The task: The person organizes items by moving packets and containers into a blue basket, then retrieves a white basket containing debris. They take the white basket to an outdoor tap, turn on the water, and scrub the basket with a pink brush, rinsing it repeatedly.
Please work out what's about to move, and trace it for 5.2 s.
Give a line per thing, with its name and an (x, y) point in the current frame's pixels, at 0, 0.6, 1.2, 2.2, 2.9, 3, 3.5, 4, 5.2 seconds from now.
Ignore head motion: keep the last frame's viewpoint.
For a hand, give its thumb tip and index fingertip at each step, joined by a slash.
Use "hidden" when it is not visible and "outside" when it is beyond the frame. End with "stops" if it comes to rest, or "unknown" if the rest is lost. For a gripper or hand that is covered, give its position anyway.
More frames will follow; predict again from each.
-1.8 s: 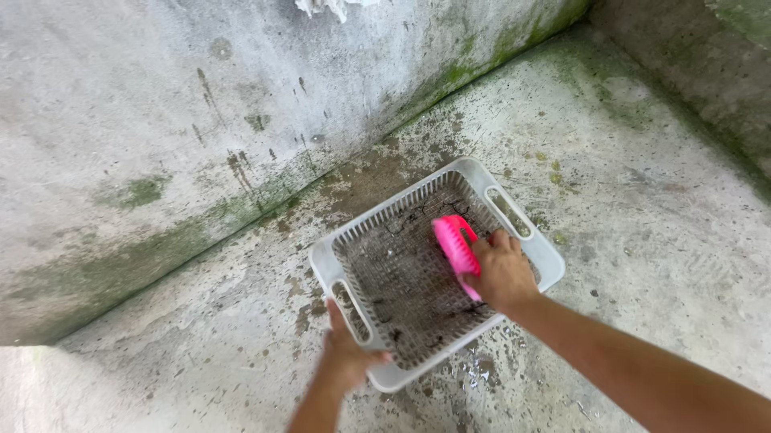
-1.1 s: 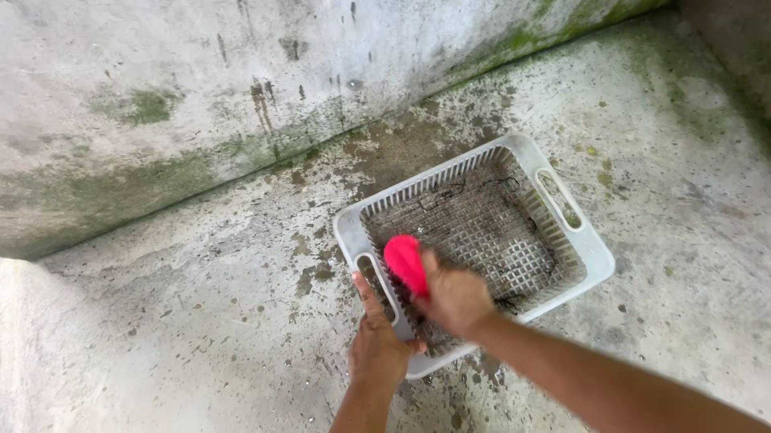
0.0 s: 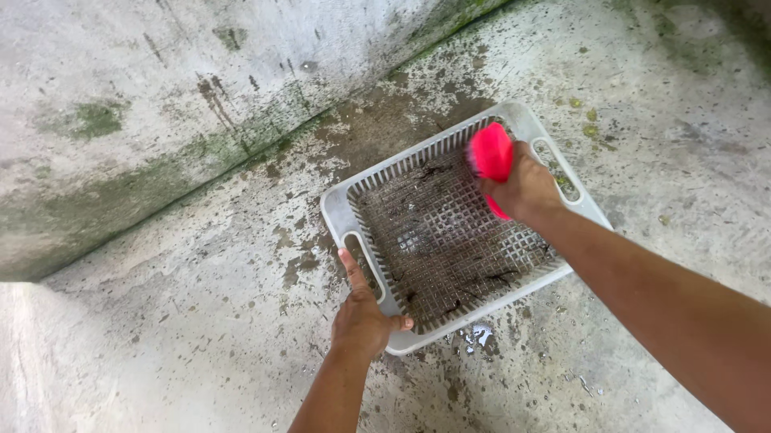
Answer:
white perforated plastic basket: (458, 231) (491, 227) hidden hidden hidden hidden hidden hidden hidden
pink scrub brush: (493, 165) (475, 208) (515, 230) (521, 203) (532, 199) (522, 183) outside outside outside
left hand: (410, 324)/(333, 254) (409, 320)/(334, 249) (439, 281)/(397, 220) (492, 226)/(481, 221) (450, 232)/(423, 219) (492, 196)/(420, 150) outside outside outside
right hand: (466, 188)/(494, 154) (472, 251)/(491, 197) (516, 198)/(499, 221) (533, 175)/(510, 187) (523, 179)/(520, 180) (520, 159)/(511, 165) unknown

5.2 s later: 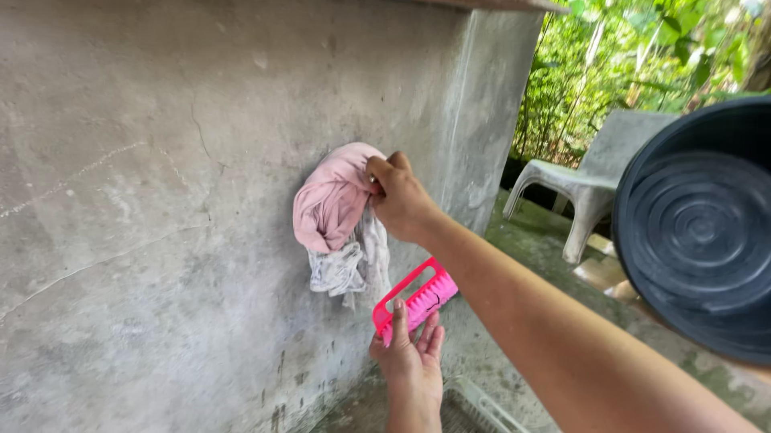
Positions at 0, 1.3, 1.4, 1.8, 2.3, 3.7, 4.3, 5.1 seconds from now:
white perforated plastic basket: (476, 413) (476, 413) (476, 413) (476, 413) (476, 413) (476, 413) outside (496, 358)
pink scrub brush: (417, 301) (406, 320) (414, 335) (414, 352) (419, 324) (449, 359) outside (490, 339)
left hand: (397, 304)/(390, 317) (414, 305)/(380, 315) (417, 314)/(378, 329) (407, 316)/(393, 315) (407, 322)/(403, 321) (420, 332)/(415, 350) (430, 348)/(431, 339) (416, 323)/(380, 317)
right hand: (380, 199)/(375, 187) (343, 199)/(343, 198) (349, 208)/(347, 199) (421, 335)/(415, 334) (431, 311)/(415, 315) (441, 354)/(439, 343) outside/(531, 428) (475, 358)/(474, 351)

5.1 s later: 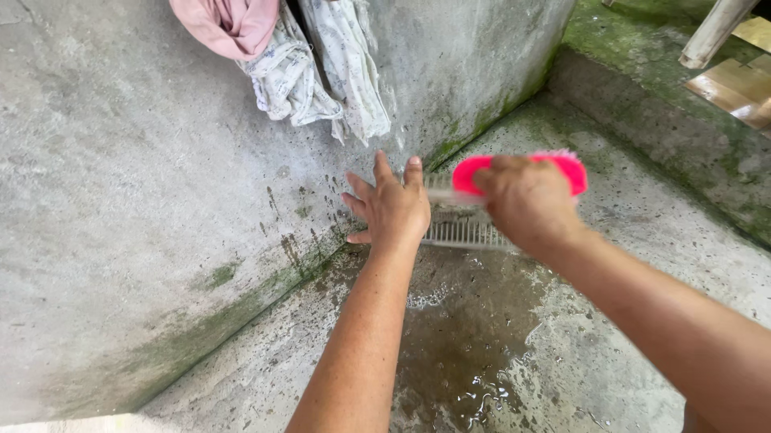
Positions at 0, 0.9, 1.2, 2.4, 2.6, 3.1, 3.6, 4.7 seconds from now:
white perforated plastic basket: (460, 219) (420, 239) (428, 254) (417, 240) (422, 230) (420, 227) (423, 256) (410, 244)
pink scrub brush: (520, 176) (436, 245) (445, 184) (455, 16) outside (403, 67) (439, 170) (430, 181)
left hand: (417, 156)/(377, 150) (400, 229)/(346, 194) (389, 212)/(355, 180) (392, 188)/(384, 170) (398, 163)/(396, 157) (399, 153)/(407, 171) (409, 165)/(418, 156) (422, 222)/(407, 196)
right hand: (497, 198)/(497, 190) (433, 260)/(439, 234) (440, 190)/(457, 198) outside outside outside (456, 99)/(452, 142) (411, 162)/(437, 136)

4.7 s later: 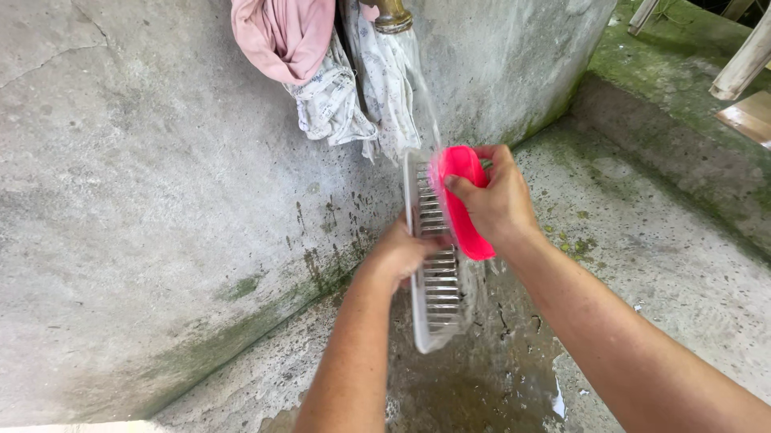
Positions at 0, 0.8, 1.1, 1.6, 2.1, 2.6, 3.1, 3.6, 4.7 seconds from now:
white perforated plastic basket: (441, 262) (452, 232) (438, 234) (429, 234) (442, 216) (440, 221) (439, 228) (450, 220) (468, 231)
pink scrub brush: (463, 201) (457, 245) (458, 212) (448, 232) (453, 281) (465, 288) (466, 292) (470, 306) (515, 155)
left hand: (451, 240)/(436, 214) (425, 204)/(432, 209) (399, 201)/(407, 227) (389, 204)/(403, 216) (386, 200)/(403, 216) (389, 199)/(403, 214) (385, 203)/(396, 220) (402, 197)/(411, 215) (475, 190)/(457, 180)
right hand: (445, 183)/(471, 157) (448, 247)/(479, 191) (444, 198)/(478, 163) (442, 217)/(469, 193) (448, 257)/(478, 247) (460, 260)/(483, 255) (456, 267)/(483, 249) (461, 281)/(490, 267) (477, 247)/(471, 160)

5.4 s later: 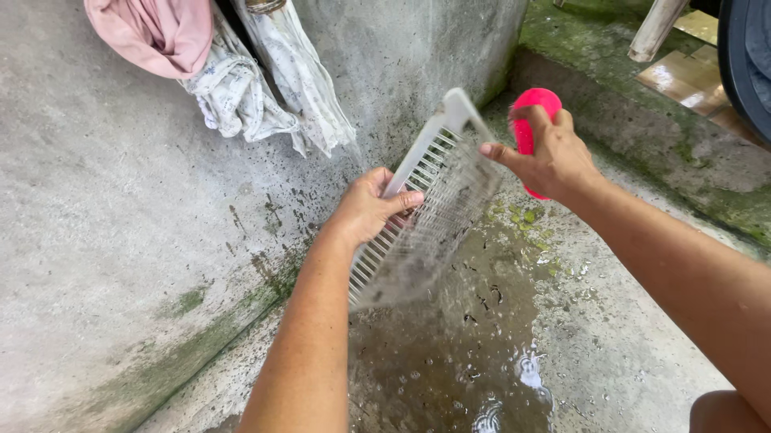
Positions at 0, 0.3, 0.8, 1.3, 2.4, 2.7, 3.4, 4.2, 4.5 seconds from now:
white perforated plastic basket: (422, 210) (403, 218) (377, 228) (389, 270) (434, 220) (420, 242) (382, 279) (316, 228) (332, 227)
pink scrub brush: (536, 138) (493, 122) (426, 161) (419, 220) (519, 182) (496, 200) (435, 219) (387, 123) (390, 132)
left hand: (420, 198)/(409, 194) (418, 191)/(404, 190) (391, 203)/(372, 210) (393, 213)/(385, 199) (391, 224)/(365, 200) (391, 215)/(384, 210) (386, 249)/(369, 236) (397, 206)/(397, 205) (407, 211)/(402, 212)
right hand: (482, 161)/(522, 111) (467, 175)/(470, 118) (430, 202)/(406, 162) (376, 185)/(387, 204) (514, 171)/(494, 174) (482, 190)/(471, 190) (411, 215)/(414, 225) (361, 167)/(359, 161) (339, 172)/(355, 161)

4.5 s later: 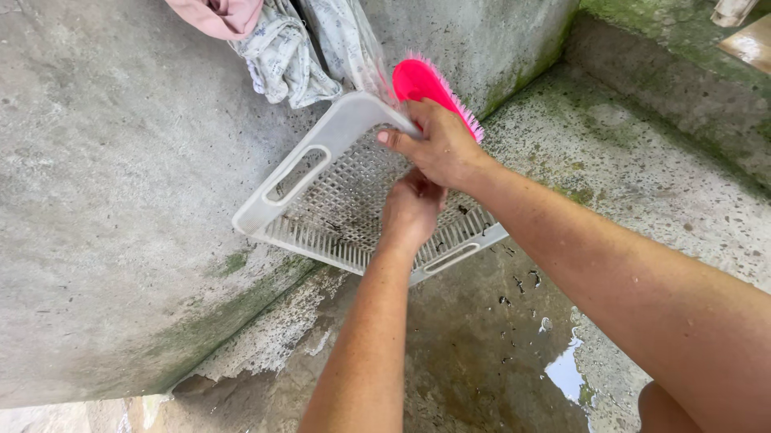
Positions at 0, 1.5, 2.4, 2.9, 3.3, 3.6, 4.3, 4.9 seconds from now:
white perforated plastic basket: (367, 195) (486, 174) (469, 177) (447, 185) (445, 175) (451, 184) (432, 196) (437, 189)
pink scrub brush: (435, 100) (651, 95) (465, 152) (476, 161) (464, 170) (448, 184) (436, 214) (437, 213)
left hand: (444, 185)/(439, 186) (419, 151)/(411, 163) (421, 140)/(421, 152) (400, 152)/(392, 162) (402, 139)/(397, 155) (419, 143)/(411, 161) (407, 171)/(409, 176) (407, 168)/(410, 170)
right hand: (379, 139)/(396, 129) (591, 82)/(611, 74) (436, 184)/(435, 167) (454, 170)/(457, 116) (446, 179)/(434, 150) (415, 218)/(418, 192) (419, 165)/(417, 168) (421, 157)/(419, 158)

